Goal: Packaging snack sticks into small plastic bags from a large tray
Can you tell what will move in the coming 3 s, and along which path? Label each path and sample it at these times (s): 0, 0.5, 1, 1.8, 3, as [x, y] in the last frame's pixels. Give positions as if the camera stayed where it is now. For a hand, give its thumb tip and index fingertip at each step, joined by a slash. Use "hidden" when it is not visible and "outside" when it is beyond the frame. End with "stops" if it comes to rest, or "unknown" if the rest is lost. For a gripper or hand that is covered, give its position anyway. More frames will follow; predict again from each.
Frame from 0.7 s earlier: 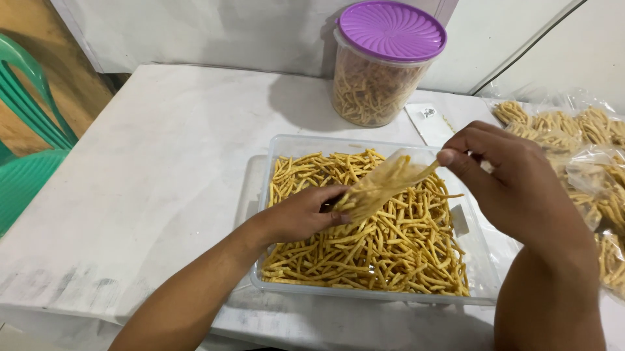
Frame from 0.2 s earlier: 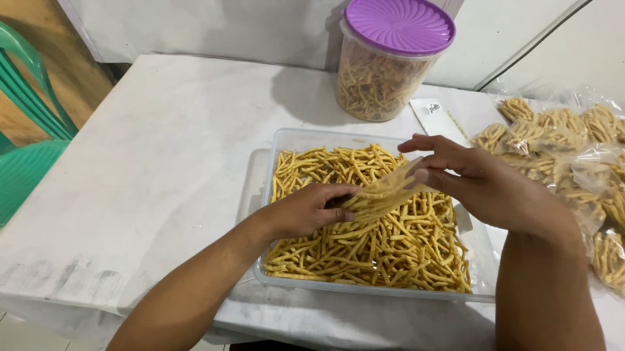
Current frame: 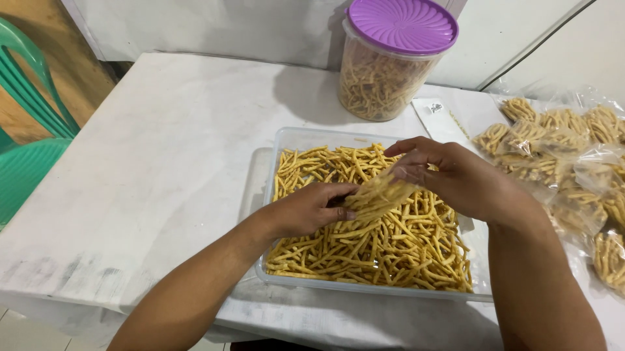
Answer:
small clear plastic bag of snack sticks: [378, 195] [363, 188] [359, 195] [367, 185] [345, 203]
left hand: [356, 216]/[370, 196] [356, 208]/[364, 192] [357, 217]/[356, 206] [359, 214]/[365, 184] [357, 227]/[362, 215]
right hand: [404, 172]/[389, 172] [377, 166]/[373, 164] [365, 184]/[354, 178] [395, 155]/[387, 159] [343, 196]/[334, 195]

